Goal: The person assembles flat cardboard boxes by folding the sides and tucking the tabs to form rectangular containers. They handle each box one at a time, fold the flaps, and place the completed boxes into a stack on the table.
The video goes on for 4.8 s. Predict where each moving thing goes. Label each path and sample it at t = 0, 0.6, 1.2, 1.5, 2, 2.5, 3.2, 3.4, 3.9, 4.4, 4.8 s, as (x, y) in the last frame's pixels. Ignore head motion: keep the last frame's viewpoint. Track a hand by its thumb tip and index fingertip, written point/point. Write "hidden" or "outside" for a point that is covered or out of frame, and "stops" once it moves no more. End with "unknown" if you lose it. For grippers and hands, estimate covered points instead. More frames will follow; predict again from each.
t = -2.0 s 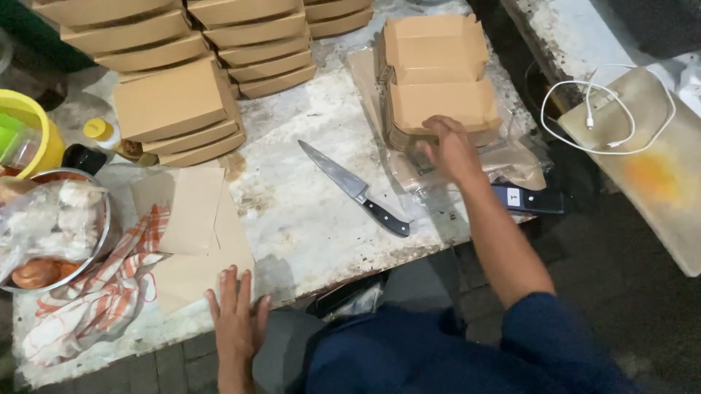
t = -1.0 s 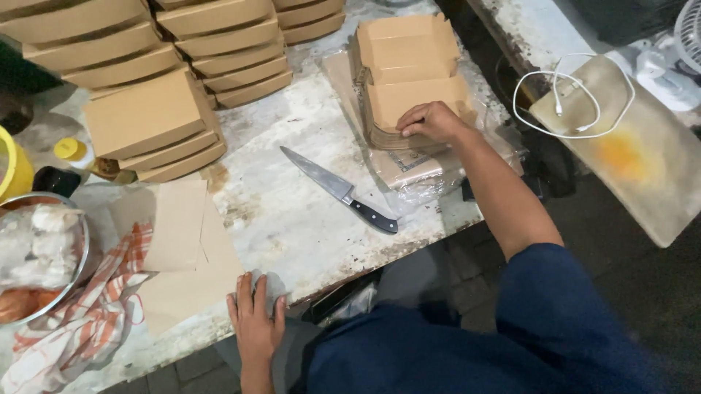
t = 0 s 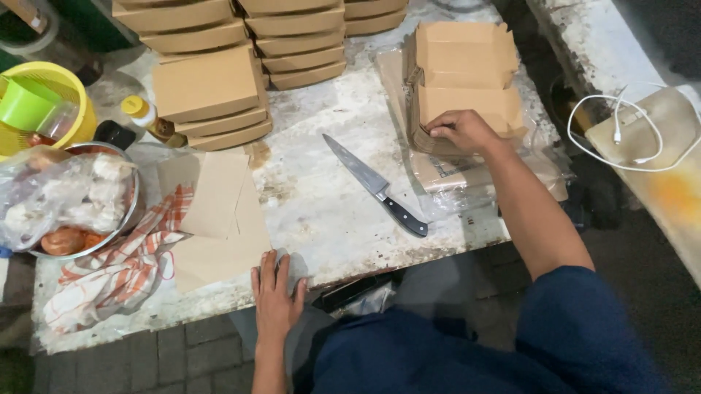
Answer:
brown cardboard takeaway box: (467, 83) (466, 84) (467, 72) (448, 69) (378, 197) (355, 201) (329, 214) (322, 217) (316, 193) (319, 194) (304, 198)
left hand: (303, 280)/(289, 257) (304, 280)/(289, 256) (303, 280)/(287, 257) (313, 278)/(284, 255) (320, 261)/(301, 233) (320, 266)/(317, 263) (378, 294)/(363, 259) (375, 291)/(373, 274) (357, 268)/(355, 260) (336, 271)/(343, 265) (297, 248)/(283, 242)
right hand: (431, 133)/(428, 129) (423, 130)/(417, 124) (448, 105)/(446, 93) (438, 131)/(433, 147) (413, 268)/(411, 283) (443, 221)/(441, 209) (367, 264)/(373, 238) (365, 259)/(370, 239) (372, 237)/(369, 231) (367, 236)/(361, 231) (323, 219)/(323, 216)

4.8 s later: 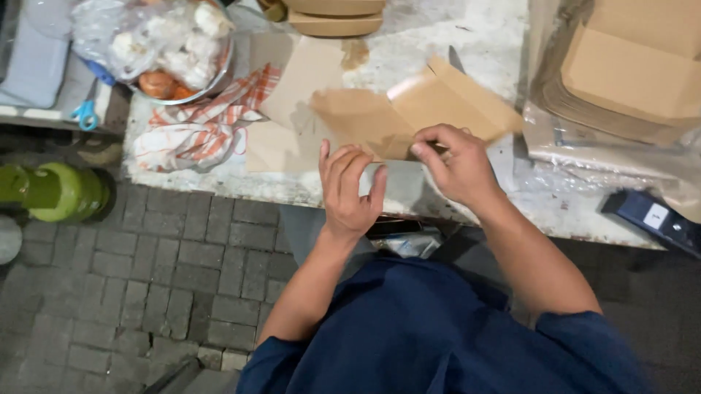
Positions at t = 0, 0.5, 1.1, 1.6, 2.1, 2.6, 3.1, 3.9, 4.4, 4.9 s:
brown cardboard takeaway box: (405, 115) (400, 159) (404, 157) (413, 140) (428, 122) (436, 119) (434, 128) (396, 140) (399, 155) (365, 156)
left hand: (383, 166)/(372, 154) (381, 158)/(389, 164) (378, 176)/(384, 172) (403, 177)/(406, 160) (435, 189)/(431, 181) (402, 155)/(396, 159) (407, 157)/(400, 158) (375, 159)/(345, 125) (338, 150)/(338, 136) (419, 164)/(397, 146)
right hand: (415, 145)/(416, 142) (418, 156)/(413, 159) (413, 160)/(413, 159) (424, 142)/(431, 125) (449, 124)/(456, 126) (443, 141)/(448, 133) (439, 146)/(445, 137) (416, 159)/(426, 126) (447, 137)/(450, 146) (425, 159)/(424, 122)

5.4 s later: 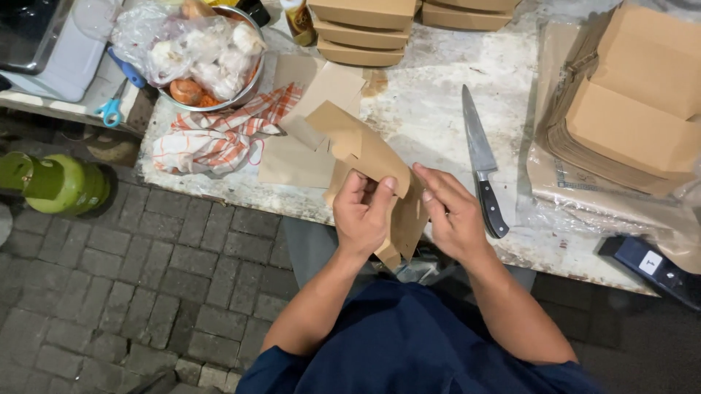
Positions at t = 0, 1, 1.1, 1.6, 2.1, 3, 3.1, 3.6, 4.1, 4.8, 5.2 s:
brown cardboard takeaway box: (370, 175) (379, 191) (385, 189) (411, 171) (381, 173) (361, 192) (364, 193) (382, 199) (384, 196) (361, 174) (366, 190)
left hand: (388, 179)/(385, 169) (414, 198)/(408, 197) (421, 198)/(414, 198) (432, 190)/(432, 181) (429, 201)/(430, 206) (395, 201)/(401, 202) (399, 202)/(403, 201) (417, 205)/(416, 207) (421, 206)/(416, 198) (347, 178)/(341, 164) (409, 202)/(408, 183)
right hand: (428, 190)/(415, 164) (421, 196)/(441, 181) (426, 193)/(440, 190) (452, 188)/(460, 178) (438, 187)/(440, 197) (421, 189)/(426, 197) (423, 190)/(430, 198) (435, 190)/(443, 198) (433, 198)/(440, 205) (390, 235)/(411, 173) (413, 201)/(425, 170)

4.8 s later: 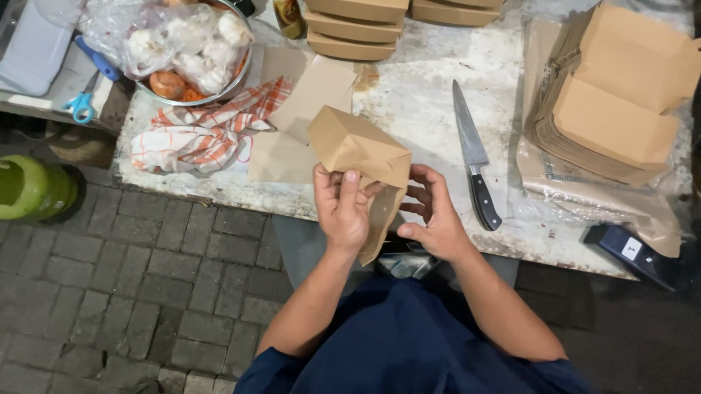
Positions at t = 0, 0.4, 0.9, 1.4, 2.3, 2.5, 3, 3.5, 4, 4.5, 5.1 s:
brown cardboard takeaway box: (364, 170) (368, 186) (411, 155) (417, 159) (405, 134) (390, 134) (356, 181) (351, 181) (349, 186) (353, 188) (387, 160)
left hand: (349, 174)/(343, 159) (416, 196)/(415, 177) (333, 173)/(341, 171) (365, 174)/(368, 175) (415, 200)/(416, 199) (413, 197)/(416, 197) (409, 197)/(410, 204) (409, 199)/(410, 188) (408, 197)/(406, 192) (403, 196)/(405, 200) (410, 200)/(406, 186)
right hand: (396, 230)/(413, 167) (414, 196)/(424, 165) (450, 184)/(454, 165) (441, 196)/(450, 171) (434, 204)/(436, 186) (431, 207)/(433, 188) (428, 203)/(430, 185) (420, 198)/(427, 179) (414, 198)/(418, 186) (404, 203)/(416, 200) (440, 196)/(448, 185)

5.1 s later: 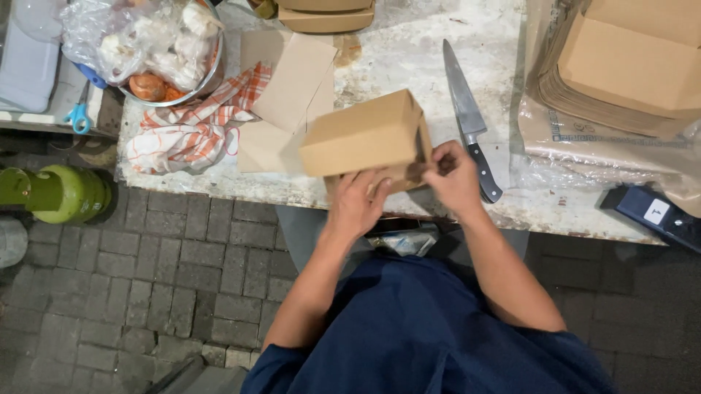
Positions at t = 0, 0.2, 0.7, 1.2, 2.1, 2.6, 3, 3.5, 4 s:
brown cardboard takeaway box: (367, 140) (386, 134) (363, 127) (364, 144) (351, 181) (347, 189) (364, 183) (406, 179) (405, 170)
left hand: (391, 181)/(387, 166) (389, 204)/(379, 174) (408, 179)/(408, 178) (396, 170)/(396, 175) (405, 177)/(406, 174) (399, 183)/(403, 170) (395, 192)/(404, 185) (341, 165)/(343, 134) (343, 178)/(360, 147)
right hand: (429, 172)/(436, 160) (459, 160)/(464, 143) (413, 195)/(411, 152) (424, 176)/(424, 169) (418, 178)/(418, 174) (403, 187)/(407, 177) (399, 184)/(425, 160) (464, 154)/(463, 135) (439, 184)/(469, 147)

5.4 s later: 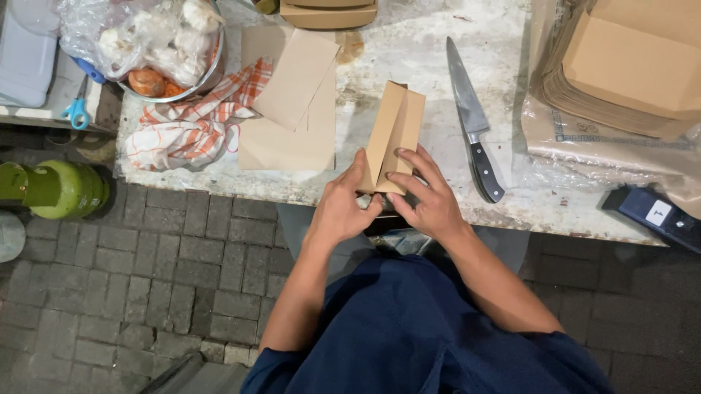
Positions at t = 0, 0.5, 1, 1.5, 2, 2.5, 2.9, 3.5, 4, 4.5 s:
brown cardboard takeaway box: (393, 137) (391, 138) (383, 120) outside outside stops
brown cardboard takeaway box: (640, 31) (640, 31) (640, 31) (640, 31) (640, 31) (640, 31) (653, 25) outside (433, 129) (422, 137)
left hand: (379, 198)/(361, 151) (391, 196)/(368, 152) (372, 165)/(351, 124) outside (350, 22)/outside (393, 175)/(388, 153) (394, 175)/(389, 154) (393, 176)/(388, 155) (355, 169)/(336, 141) (360, 153)/(329, 122)
right hand: (386, 192)/(386, 176) (401, 199)/(418, 148) (392, 209)/(413, 159) (414, 188)/(411, 166) (419, 187)/(412, 177) (573, 79)/(585, 62) (566, 77)/(570, 71) (695, 18)/(690, 22) (442, 204)/(443, 201) (488, 210)/(491, 200)

